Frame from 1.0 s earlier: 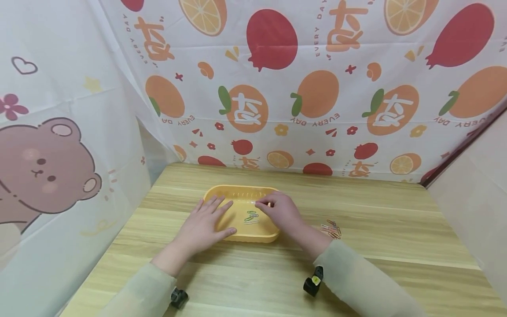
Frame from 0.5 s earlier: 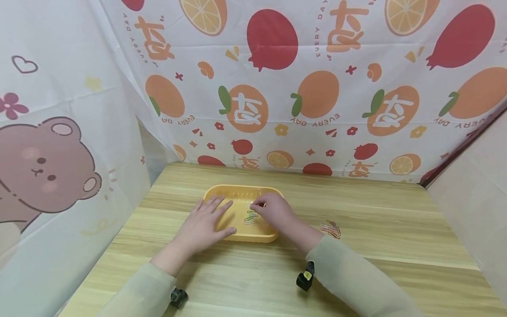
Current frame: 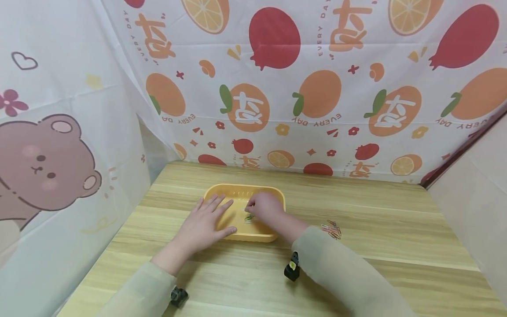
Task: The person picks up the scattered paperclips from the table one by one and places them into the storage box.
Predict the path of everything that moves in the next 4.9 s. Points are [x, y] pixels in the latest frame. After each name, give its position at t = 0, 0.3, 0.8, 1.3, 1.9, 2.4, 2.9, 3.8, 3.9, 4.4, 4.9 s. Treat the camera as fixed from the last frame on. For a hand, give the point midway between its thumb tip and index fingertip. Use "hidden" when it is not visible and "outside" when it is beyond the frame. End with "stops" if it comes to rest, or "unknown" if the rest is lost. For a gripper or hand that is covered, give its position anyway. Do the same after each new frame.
right hand: [233, 212] [231, 216] [230, 216] [230, 212] [229, 209] [233, 201] [255, 196] [313, 211] [317, 211] [320, 217] [319, 223]

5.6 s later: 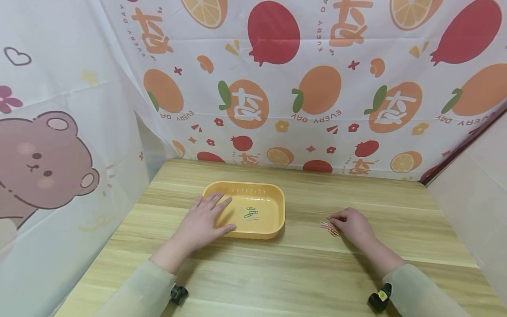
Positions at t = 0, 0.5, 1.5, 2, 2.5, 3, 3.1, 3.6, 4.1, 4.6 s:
red paperclip: [329, 218] [329, 218] [329, 213] [321, 207] [300, 197] [274, 194] [268, 194] [250, 198] [240, 207] [239, 215]
right hand: [318, 222] [318, 221] [319, 217] [310, 210] [289, 200] [262, 196] [257, 196] [237, 200] [228, 209] [227, 218]

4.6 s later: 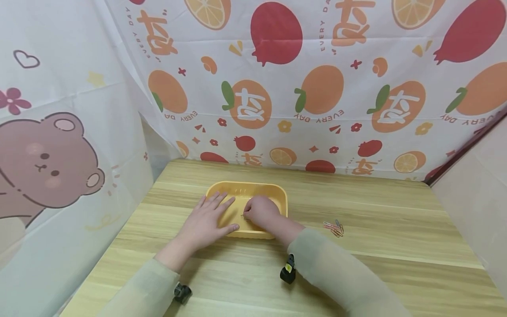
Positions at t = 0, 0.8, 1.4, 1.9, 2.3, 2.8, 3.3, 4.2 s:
right hand: [230, 217] [230, 217] [229, 211] [234, 202] [247, 200] [283, 203] [316, 215] [317, 225]

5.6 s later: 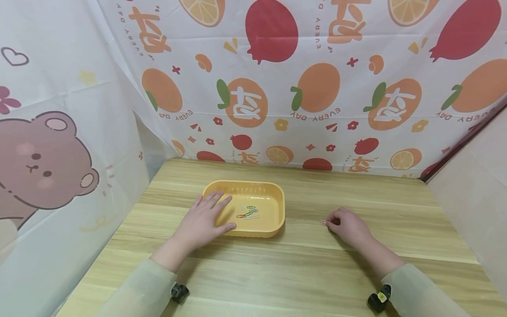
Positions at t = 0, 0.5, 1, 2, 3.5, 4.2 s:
white paperclip: [325, 221] [324, 221] [324, 219] [324, 213] [286, 196] [253, 190]
right hand: [314, 225] [313, 225] [314, 222] [315, 216] [273, 195] [240, 191]

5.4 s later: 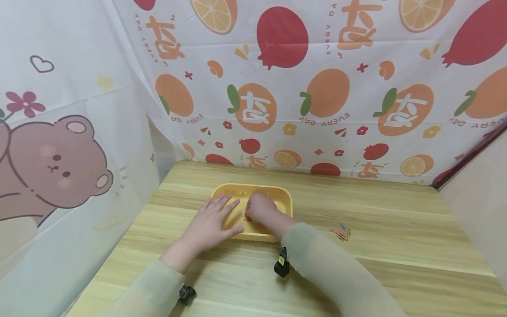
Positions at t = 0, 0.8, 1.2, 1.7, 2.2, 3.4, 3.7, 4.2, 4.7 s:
right hand: [235, 217] [229, 212] [230, 205] [237, 196] [256, 191] [331, 233] [332, 236] stops

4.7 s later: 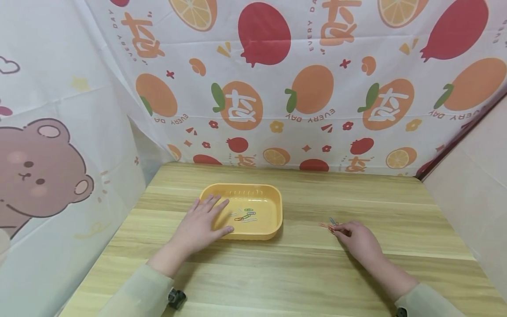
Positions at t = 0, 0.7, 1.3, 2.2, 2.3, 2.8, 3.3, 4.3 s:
right hand: [322, 234] [320, 231] [321, 228] [321, 223] stops

